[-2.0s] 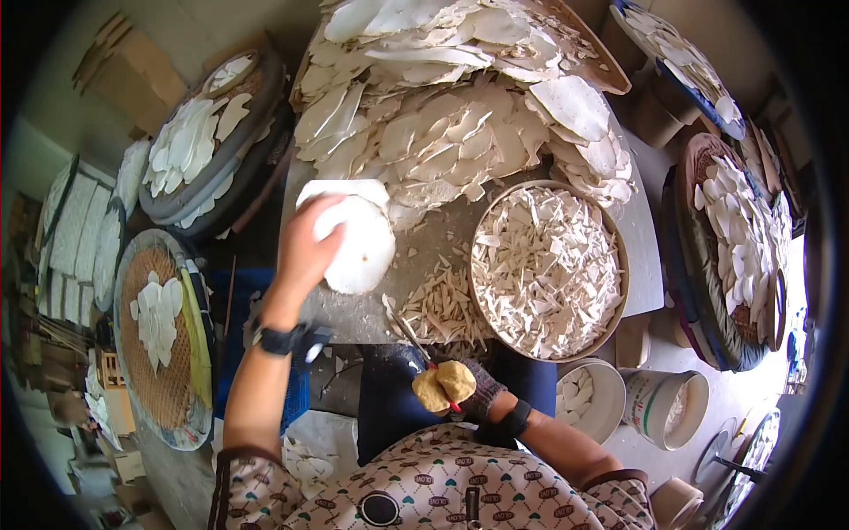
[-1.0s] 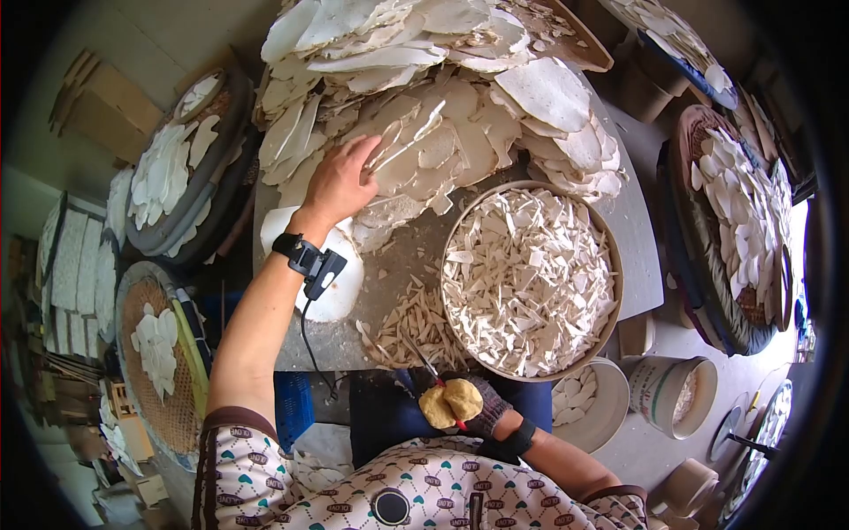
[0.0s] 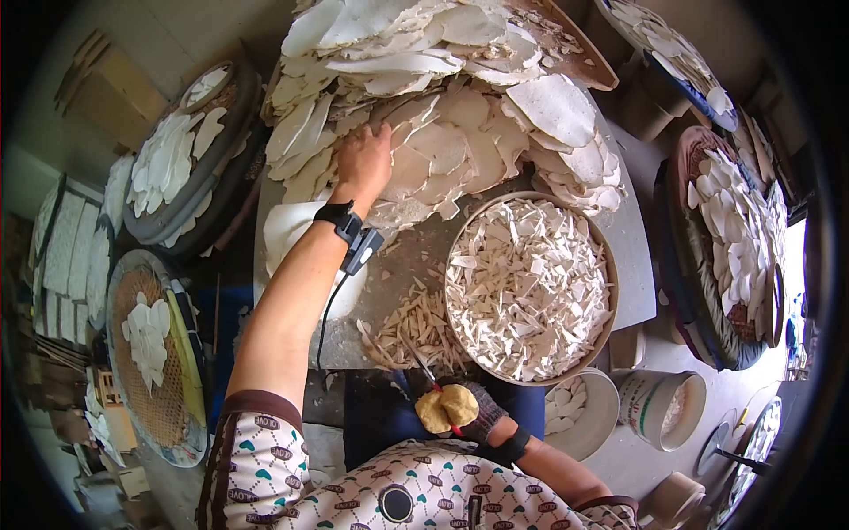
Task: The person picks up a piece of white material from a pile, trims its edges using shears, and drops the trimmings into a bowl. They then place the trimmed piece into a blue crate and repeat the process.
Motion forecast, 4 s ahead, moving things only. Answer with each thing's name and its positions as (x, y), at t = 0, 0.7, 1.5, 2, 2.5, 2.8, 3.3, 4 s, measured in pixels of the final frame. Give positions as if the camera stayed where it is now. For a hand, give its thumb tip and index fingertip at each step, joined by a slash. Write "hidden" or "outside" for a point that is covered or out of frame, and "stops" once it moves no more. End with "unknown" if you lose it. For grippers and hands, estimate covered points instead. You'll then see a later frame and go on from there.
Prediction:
shears with yellow padded handles: (436, 388) (426, 394) (429, 396) (436, 422) (456, 392) (403, 376) (399, 387) (408, 388)
bunch of large white slices: (405, 139) (392, 164) (346, 222) stops
small oblong white slice: hidden hidden (456, 254) (465, 251) (381, 295) (351, 352) (344, 343) (355, 339)
left hand: (378, 152)/(382, 129) (352, 206)/(391, 184) (304, 297)/(299, 279) (451, 252)/(437, 234) (370, 312)/(367, 294) (350, 367)/(343, 357) (342, 355)/(319, 328) (346, 337)/(339, 307)
right hand: (435, 418)/(435, 405) (426, 418)/(420, 407) (425, 431)/(422, 401) (430, 445)/(427, 429) (458, 404)/(446, 403) (394, 409)/(387, 390) (386, 429)/(381, 406) (400, 414)/(400, 406)

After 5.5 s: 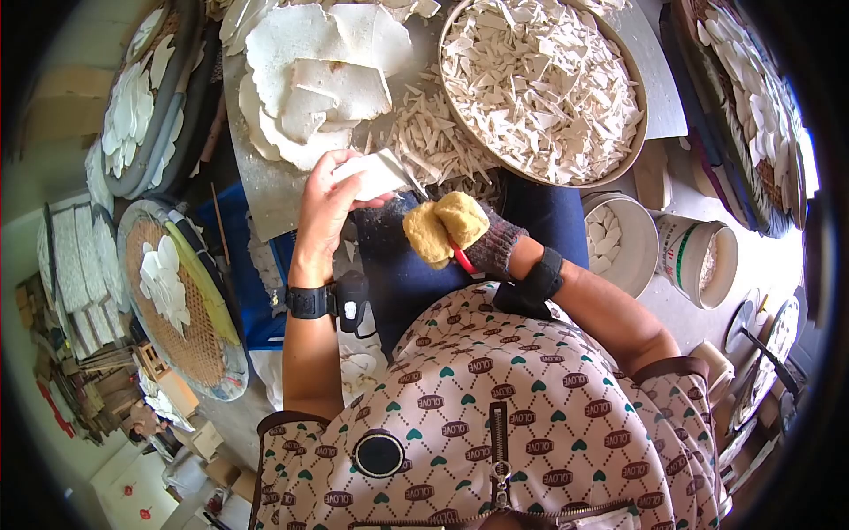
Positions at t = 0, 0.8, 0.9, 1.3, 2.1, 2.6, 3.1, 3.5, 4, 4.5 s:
shears with yellow padded handles: (430, 207) (435, 210) (431, 203) (429, 210) (421, 237) (436, 204) (428, 192) stops
small angular white slice: (309, 113) (309, 113) (309, 113) (309, 113) (306, 110) (311, 157) (371, 170) (363, 154) (373, 153) (383, 146)
left hand: (365, 171)/(363, 157) (368, 165)/(354, 144) (372, 168)/(358, 145) (367, 181)/(358, 156) (302, 129)/(269, 129) (277, 164)/(277, 153) (355, 171)/(335, 148) (372, 166)/(326, 142) (377, 171)/(344, 142) (364, 160)/(352, 139)
right hand: (428, 252)/(418, 236) (429, 245)/(422, 239) (429, 245)/(420, 238) (427, 254)/(420, 239) (434, 273)/(424, 257) (440, 242)/(429, 229) (427, 215)/(409, 217) (423, 235)/(412, 217) (425, 228)/(414, 216) (427, 226)/(420, 219)

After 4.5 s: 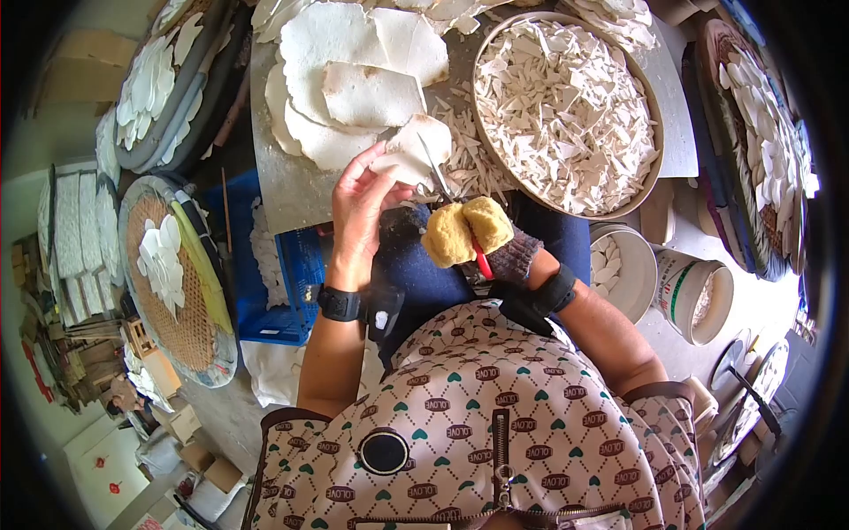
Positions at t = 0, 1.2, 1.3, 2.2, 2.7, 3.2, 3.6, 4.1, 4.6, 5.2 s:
shears with yellow padded handles: (454, 205) (437, 223) (429, 236) (451, 287) (452, 210) (454, 213) (453, 210) (452, 204) (457, 210) (450, 215)
small angular white slice: (409, 156) (383, 193) (335, 211) hidden hidden hidden hidden hidden hidden hidden
small white slice fragment: hidden (420, 141) (420, 141) (417, 141) (399, 165) (398, 163) (401, 164) (406, 164) (407, 165) (396, 173)
left hand: (390, 169)/(379, 146) (376, 187)/(374, 174) (324, 209)/(325, 197) (408, 153)/(396, 141) (392, 170)/(374, 139) (394, 168)/(389, 146) (390, 167)/(374, 146) (394, 164)/(381, 143) (399, 164)/(395, 142) (393, 169)/(389, 152)
right hand: (444, 241)/(437, 233) (431, 266)/(422, 255) (433, 275)/(422, 259) (453, 300)/(437, 281) (446, 248)/(428, 233) (447, 240)/(435, 239) (444, 240)/(431, 236) (442, 242)/(430, 228) (452, 236)/(438, 242) (446, 240)/(434, 244)

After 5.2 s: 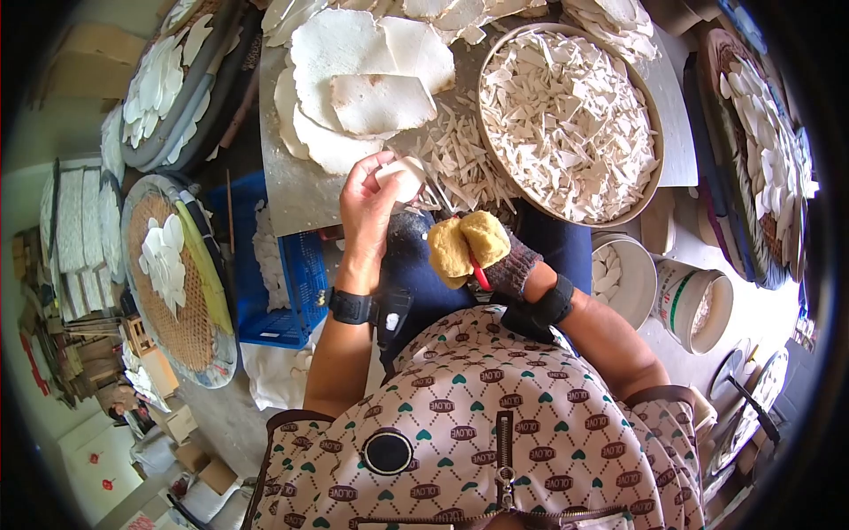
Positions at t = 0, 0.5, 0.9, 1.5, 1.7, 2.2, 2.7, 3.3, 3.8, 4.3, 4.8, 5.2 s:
shears with yellow padded handles: (454, 220) (446, 242) (437, 249) (487, 214) (463, 215) (455, 220) (455, 219) (447, 230) (450, 223) (446, 221) (455, 221) (451, 211)
small white slice fragment: (402, 179) (373, 203) hidden hidden hidden hidden hidden hidden hidden hidden hidden hidden
rectangular white slice with brown edge: (382, 103) (382, 103) (382, 103) (359, 116) (383, 171) (397, 160) (398, 161) (362, 130) (383, 148) (388, 148) (392, 148) (399, 155)
left hand: (399, 174)/(396, 158) (365, 199)/(367, 186) (293, 169)/(277, 155) (320, 127)/(317, 111) (337, 153)/(337, 133) (393, 176)/(354, 142) (395, 173)/(363, 138) (348, 143)/(343, 127) (375, 158)/(383, 148) unknown
right hand: (450, 244)/(437, 248) (450, 281)/(446, 263) (443, 286)/(436, 267) (490, 238)/(474, 231) (479, 235)/(458, 224) (454, 247)/(438, 239) (452, 244)/(438, 245) (461, 247)/(439, 245) (461, 259)/(435, 238) (450, 279)/(432, 238) (451, 276)/(436, 241) (446, 274)/(433, 233)

